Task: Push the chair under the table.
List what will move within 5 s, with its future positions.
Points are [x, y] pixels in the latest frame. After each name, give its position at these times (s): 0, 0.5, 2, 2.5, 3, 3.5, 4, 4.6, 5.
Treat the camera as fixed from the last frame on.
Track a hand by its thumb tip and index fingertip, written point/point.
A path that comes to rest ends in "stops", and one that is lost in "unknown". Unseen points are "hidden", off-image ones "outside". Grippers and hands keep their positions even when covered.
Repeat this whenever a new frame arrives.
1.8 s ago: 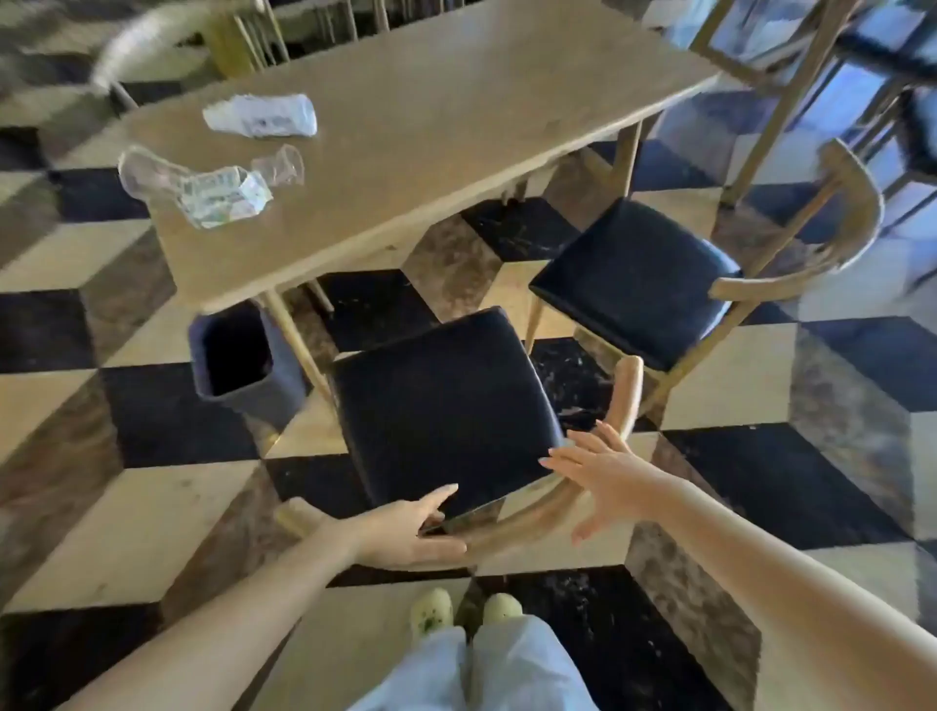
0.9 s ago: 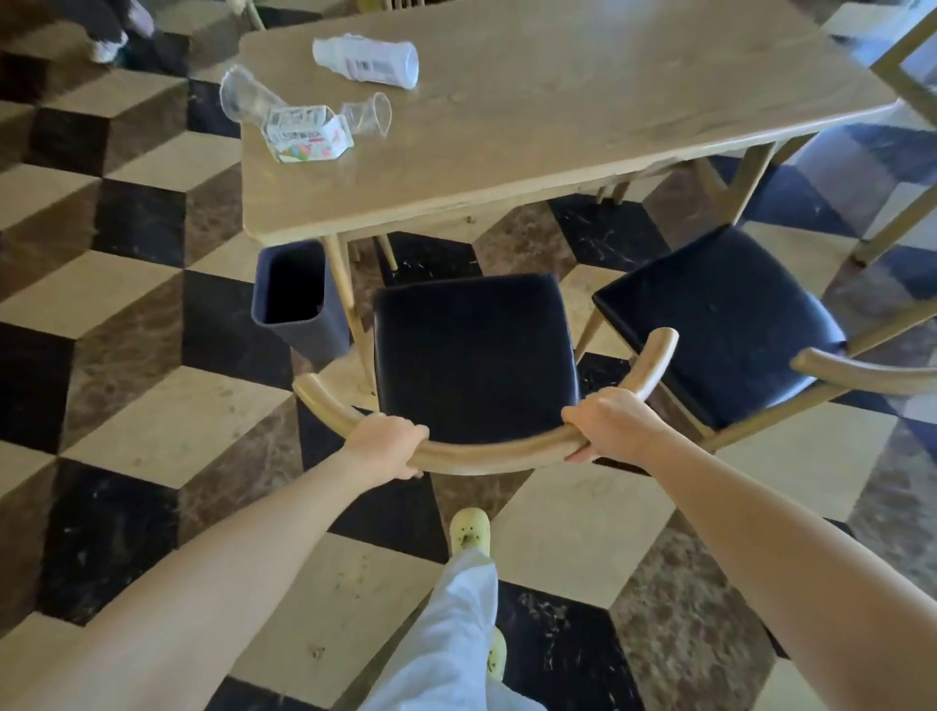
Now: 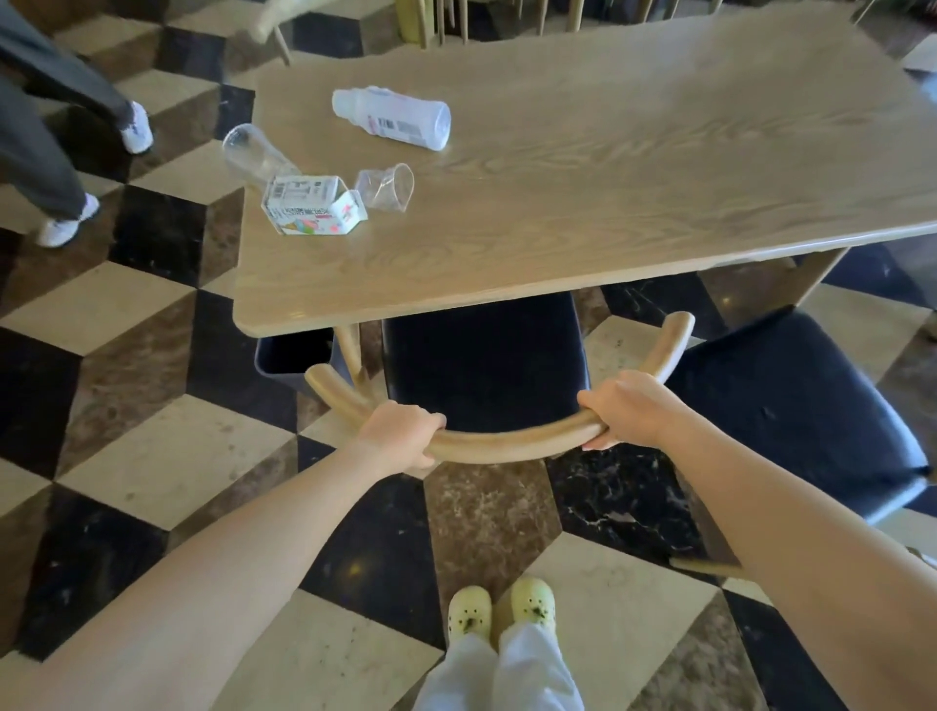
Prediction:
wooden chair with black seat: [798, 418] [798, 418] [798, 418] [779, 418] [763, 421] [756, 420] [735, 392] [709, 354] [697, 335]
left hand: [433, 449]/[436, 424] [456, 455]/[452, 428] outside outside outside outside outside [914, 475]/[886, 441] [877, 433]/[851, 404]
right hand: [580, 442]/[594, 411] [589, 436]/[596, 398] outside outside outside outside outside outside outside

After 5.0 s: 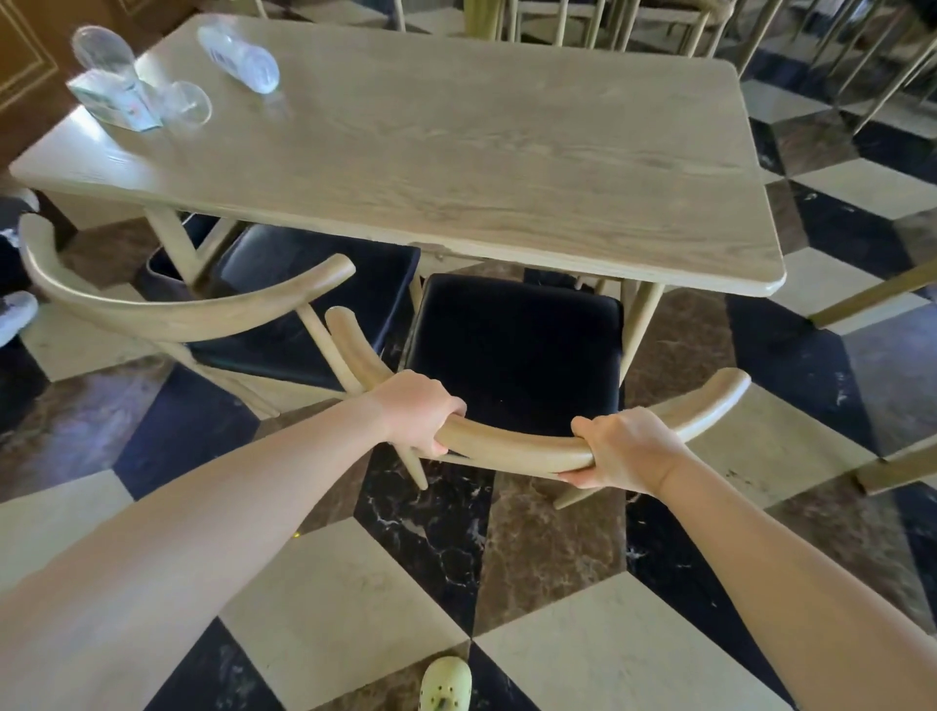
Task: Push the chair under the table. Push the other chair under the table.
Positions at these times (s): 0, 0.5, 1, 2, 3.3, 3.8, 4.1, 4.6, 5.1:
wooden chair with black seat: [515, 359] [523, 328] [530, 321] [583, 340] hidden hidden hidden hidden hidden
left hand: [453, 442]/[463, 412] [464, 399]/[475, 375] [474, 389]/[486, 367] [600, 326]/[584, 314] [815, 56]/[784, 65] outside/[726, 4] outside outside outside/[660, 13]
right hand: [559, 468]/[585, 436] [562, 422]/[588, 392] [575, 405]/[597, 382] [687, 359]/[660, 356] [893, 34]/[861, 42] outside outside outside outside

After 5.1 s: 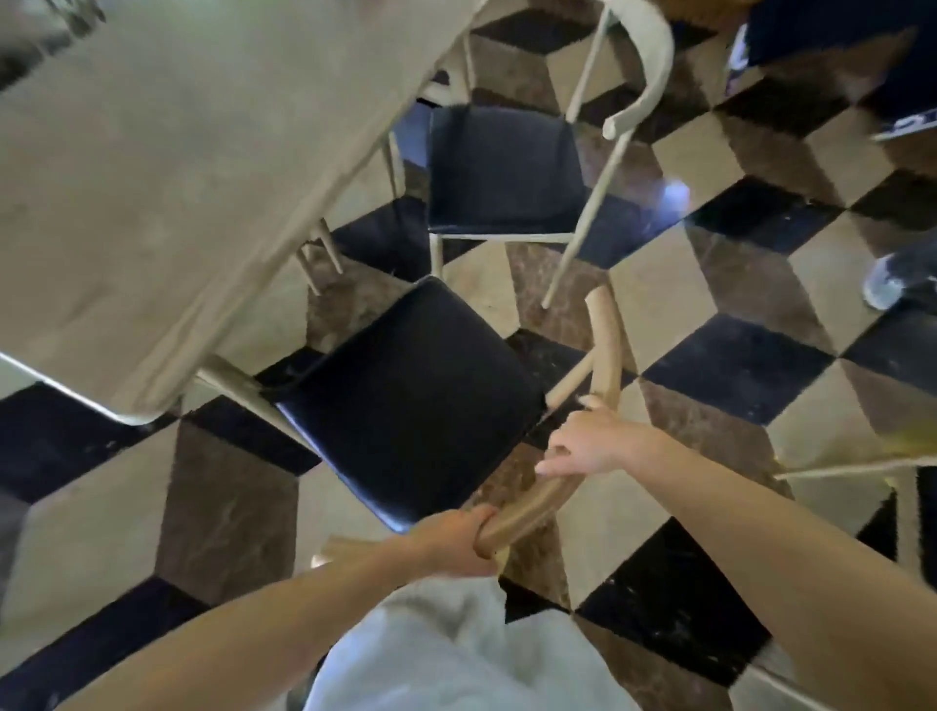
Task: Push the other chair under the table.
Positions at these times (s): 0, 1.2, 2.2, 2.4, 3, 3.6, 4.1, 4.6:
wooden chair with black seat: [417, 399] [410, 383] [345, 313] [342, 306] [333, 300] [347, 306] [362, 285] [365, 266]
left hand: [498, 567]/[496, 516] [448, 516]/[436, 496] [387, 379]/[374, 370] [391, 363]/[374, 356] [386, 333]/[368, 322] [393, 343]/[380, 338] [431, 223]/[414, 233] [529, 104]/[509, 126]
right hand: [530, 463]/[553, 461] [556, 435]/[539, 417] [472, 297]/[460, 283] [468, 287]/[458, 269] [444, 255]/[432, 242] [454, 251]/[434, 255] [458, 186]/[433, 195] [620, 69]/[590, 68]

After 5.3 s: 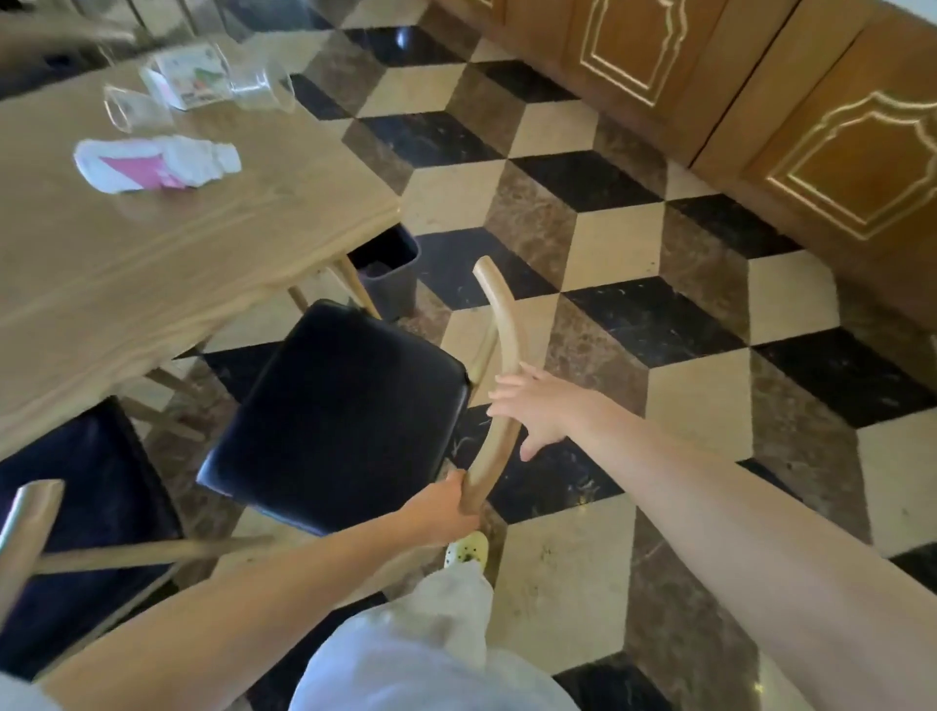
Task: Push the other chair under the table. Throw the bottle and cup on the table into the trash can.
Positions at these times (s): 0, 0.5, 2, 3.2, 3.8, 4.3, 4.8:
wooden chair with black seat: [344, 418] [349, 421] [275, 373] [296, 358] [354, 298] stops
white bottle with pink label: [154, 164] [154, 164] [154, 164] [154, 164] [154, 164] [163, 155] [173, 161]
clear plastic cup: [263, 86] [263, 86] [263, 86] [263, 86] [263, 86] [263, 89] [259, 123]
left hand: [483, 517]/[465, 470] [474, 516]/[456, 475] [263, 490]/[273, 452] [279, 448]/[279, 429] [301, 175]/[298, 192] [152, 118]/[127, 141] [177, 144]/[150, 186]
right hand: [517, 453]/[487, 411] [514, 442]/[503, 424] [365, 403]/[367, 379] [394, 351]/[379, 352] [403, 121]/[391, 126] [254, 46]/[265, 42] [245, 99]/[230, 83]

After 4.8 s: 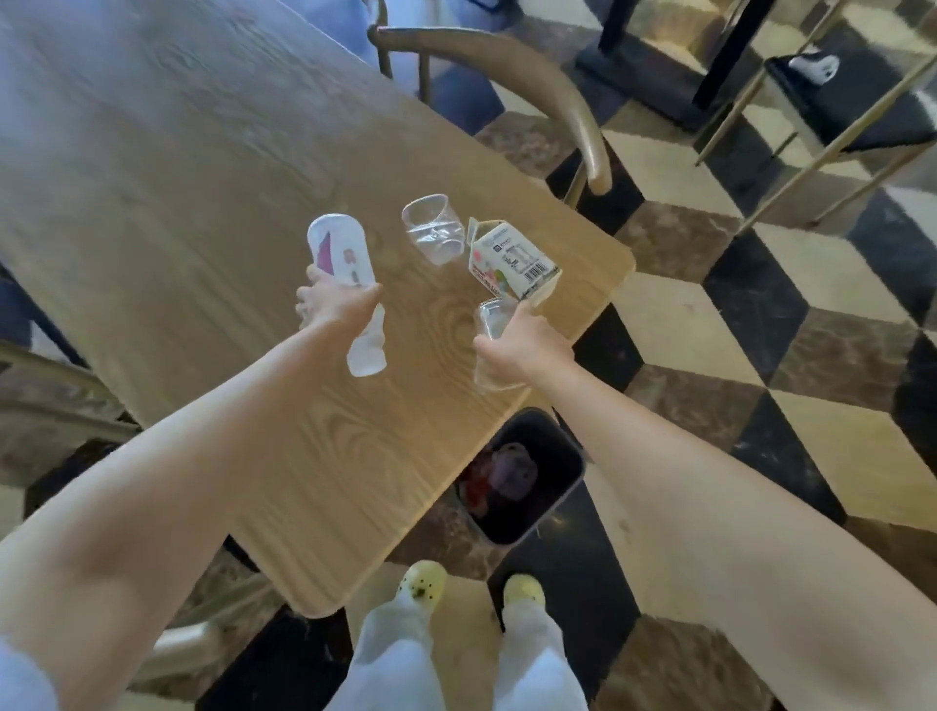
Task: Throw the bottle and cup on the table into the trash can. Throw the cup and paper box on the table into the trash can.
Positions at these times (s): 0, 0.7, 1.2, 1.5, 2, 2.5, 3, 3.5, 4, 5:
white bottle with pink label: [347, 290] [482, 430] [509, 509] [497, 512] [500, 504] [488, 492] stops
clear plastic cup: [498, 346] [591, 393] [596, 461] [556, 461] [529, 477] [551, 485] hidden hidden hidden hidden
small clear plastic cup: [435, 229] [435, 229] [435, 229] [435, 229] [435, 229] [435, 229] [435, 229] [435, 229] [434, 231] [440, 272]
small printed paper carton: [514, 264] [514, 264] [514, 264] [514, 264] [514, 264] [514, 264] [514, 264] [514, 264] [510, 272] [516, 283]
left hand: [376, 285]/[319, 277] [534, 450]/[482, 406] [551, 523]/[499, 490] [528, 510]/[493, 505] [510, 495]/[491, 484] [525, 491]/[513, 498] [586, 449]/[573, 450] [493, 323]/[464, 322] [431, 269]/[420, 204] [454, 284]/[438, 236]
right hand: [480, 334]/[527, 302] [593, 400]/[596, 363] [590, 460]/[599, 433] [553, 466]/[563, 441] [529, 480]/[530, 449] [559, 483]/[550, 450] [617, 431]/[601, 402] [577, 301]/[560, 282] [477, 279]/[495, 208] [507, 284]/[514, 220]

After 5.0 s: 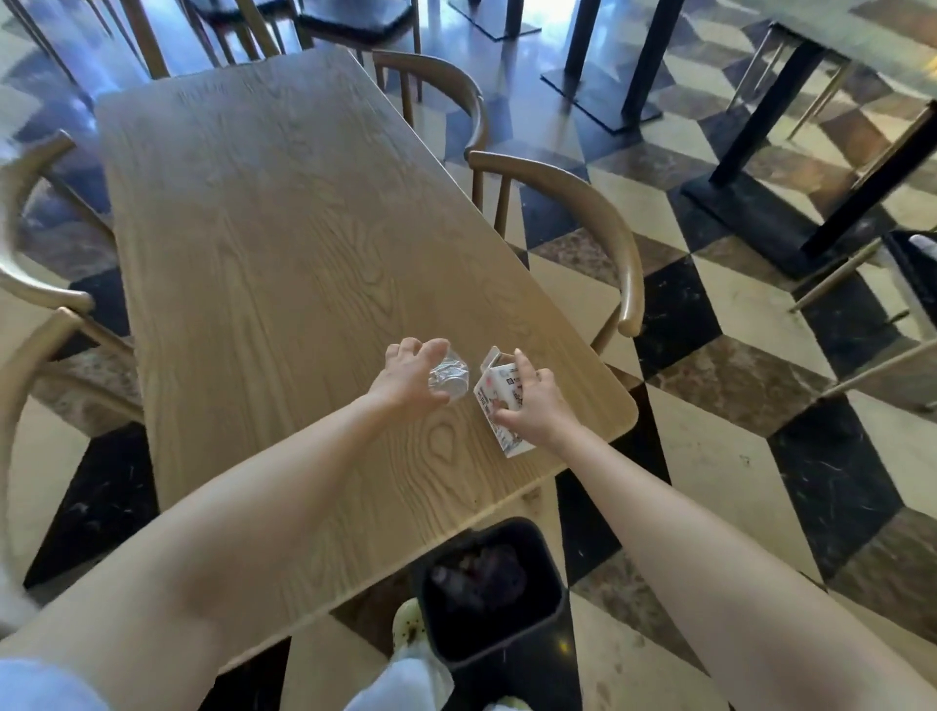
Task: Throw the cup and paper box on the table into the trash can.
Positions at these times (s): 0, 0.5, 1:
small clear plastic cup: [444, 372] [449, 496] [464, 622]
small printed paper carton: [507, 405] [516, 500] [534, 597]
left hand: [443, 391]/[445, 343] [466, 544]/[454, 474] [475, 655]/[457, 594]
right hand: [490, 406]/[518, 347] [510, 533]/[517, 447] [529, 625]/[538, 556]

